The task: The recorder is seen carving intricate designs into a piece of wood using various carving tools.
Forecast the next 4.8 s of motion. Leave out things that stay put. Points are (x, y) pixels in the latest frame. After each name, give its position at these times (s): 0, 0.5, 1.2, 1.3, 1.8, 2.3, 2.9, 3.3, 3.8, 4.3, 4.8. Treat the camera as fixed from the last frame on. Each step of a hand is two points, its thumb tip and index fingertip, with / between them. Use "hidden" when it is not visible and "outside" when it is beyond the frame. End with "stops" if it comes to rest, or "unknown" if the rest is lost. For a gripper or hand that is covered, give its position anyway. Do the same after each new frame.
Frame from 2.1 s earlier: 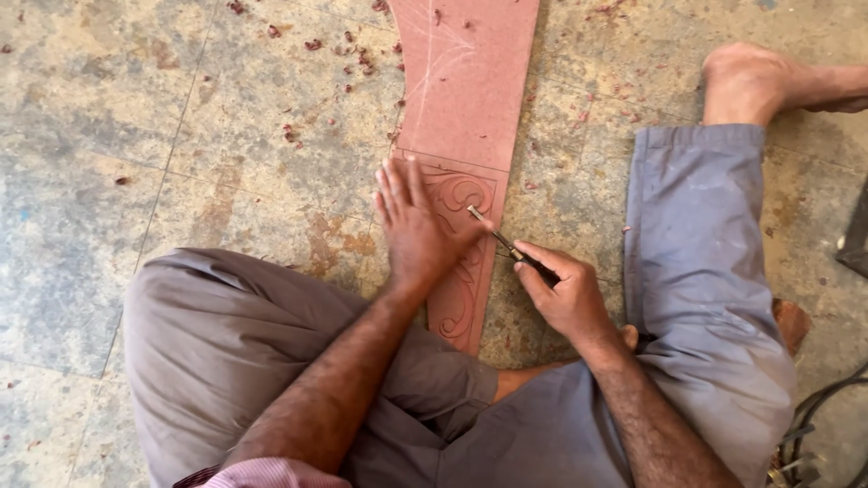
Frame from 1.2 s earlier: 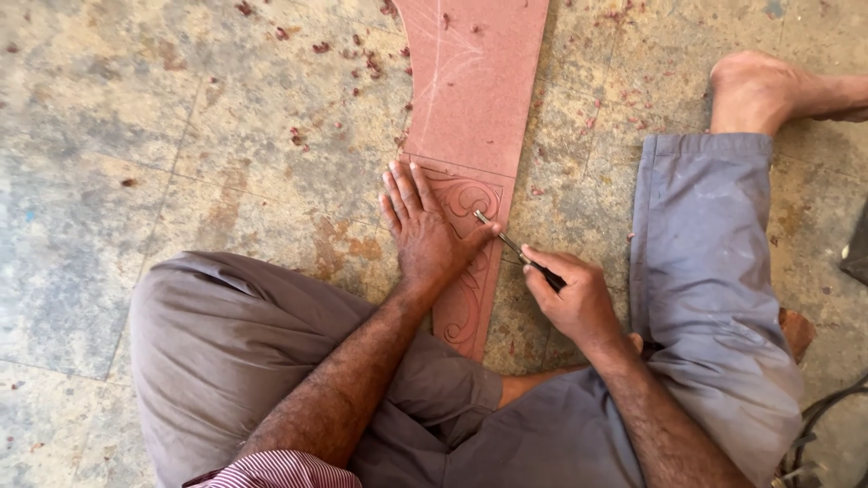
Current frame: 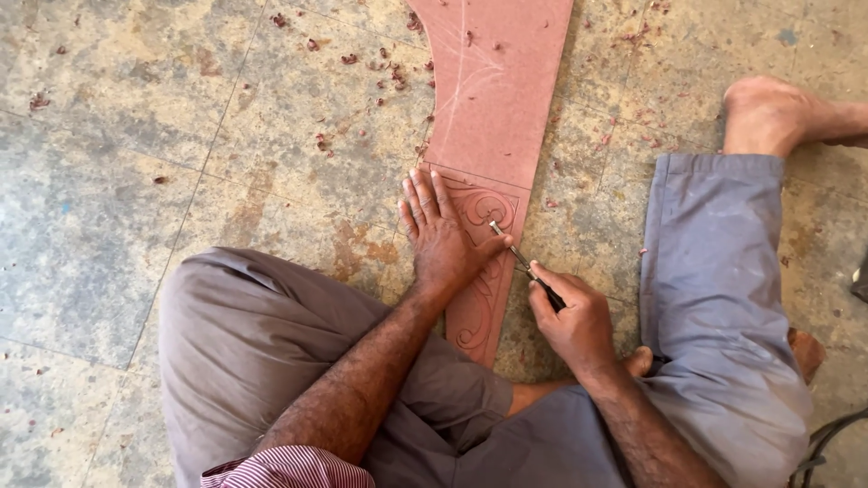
left hand: (511, 242)/(428, 174) (505, 236)/(431, 174) (487, 309)/(485, 292) (470, 328)/(497, 285) (487, 302)/(512, 246) (473, 288)/(512, 246) (479, 305)/(511, 253) (470, 262)/(488, 200) (486, 305)/(514, 245) stops

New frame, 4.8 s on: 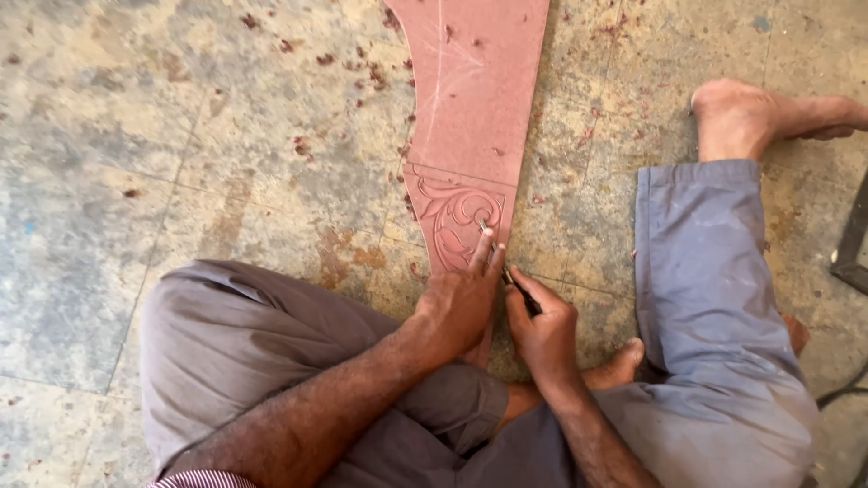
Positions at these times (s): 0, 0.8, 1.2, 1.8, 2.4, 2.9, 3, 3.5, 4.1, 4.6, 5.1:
left hand: (472, 307)/(495, 243) (463, 307)/(497, 240) (475, 298)/(499, 239) (468, 307)/(496, 241) (475, 299)/(503, 237) (481, 291)/(503, 236) (482, 292)/(504, 242) (476, 305)/(503, 244) (479, 294)/(503, 238) (473, 306)/(501, 249) (476, 292)/(499, 231)

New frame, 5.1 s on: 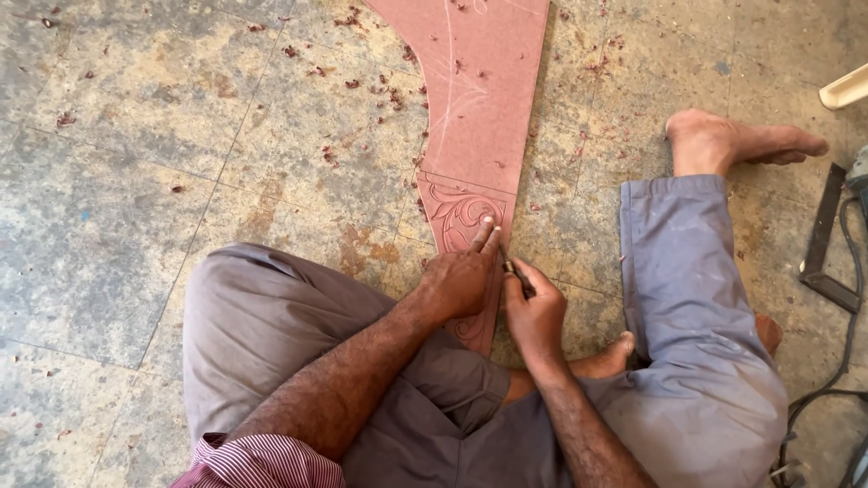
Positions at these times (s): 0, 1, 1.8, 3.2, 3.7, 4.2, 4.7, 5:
dark-handled carving chisel: (509, 266) (517, 265) (512, 262) (483, 148) (485, 153) stops
left hand: (470, 281)/(491, 223) (484, 287)/(505, 240) (468, 280)/(497, 231) (483, 194)/(486, 170) stops
right hand: (510, 276)/(513, 257) (516, 276)/(520, 258) (512, 272)/(515, 253) (449, 57)/(476, 74) (436, 62)/(447, 111) (436, 62)/(444, 106) (432, 91)/(444, 128) (439, 44)/(441, 89)

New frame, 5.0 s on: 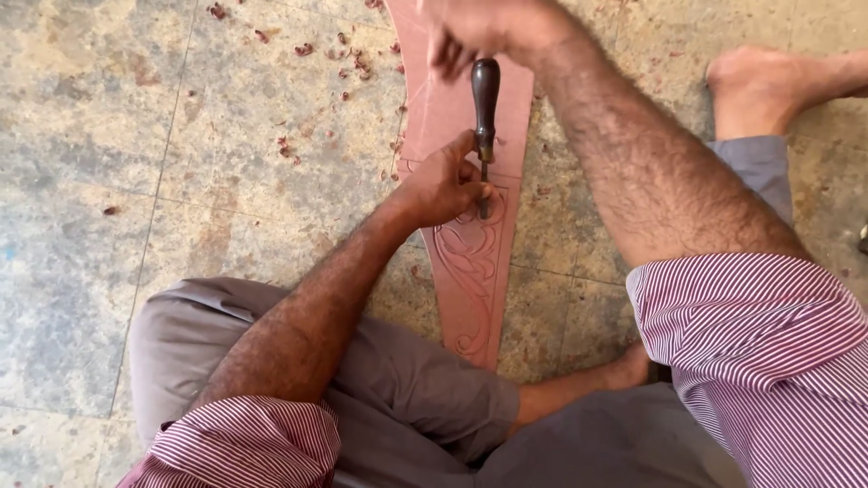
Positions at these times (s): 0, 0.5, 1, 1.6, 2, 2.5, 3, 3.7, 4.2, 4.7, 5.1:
dark-handled carving chisel: (484, 140) (486, 142) (491, 145) (488, 152) (494, 155) (491, 149) (499, 157) (509, 154) (508, 155) (507, 156) (423, 60)
left hand: (489, 189)/(488, 156) (490, 189)/(488, 145) (488, 192)/(487, 152) (488, 200)/(487, 167) (486, 198)/(483, 156) (490, 195)/(486, 169) (491, 198)/(491, 167) (489, 193)/(498, 168) (489, 198)/(496, 172) (489, 197)/(498, 170) (452, 104)/(444, 73)
right hand: (425, 19)/(433, 71) (426, 68)/(440, 107) (434, 37)/(438, 77) (431, 48)/(441, 89) (428, 78)/(438, 115) (434, 6)/(438, 61) (444, 76)/(457, 114) (463, 59)/(471, 100) (477, 44)/(481, 91) (479, 43)/(472, 101) (483, 236)/(477, 204)

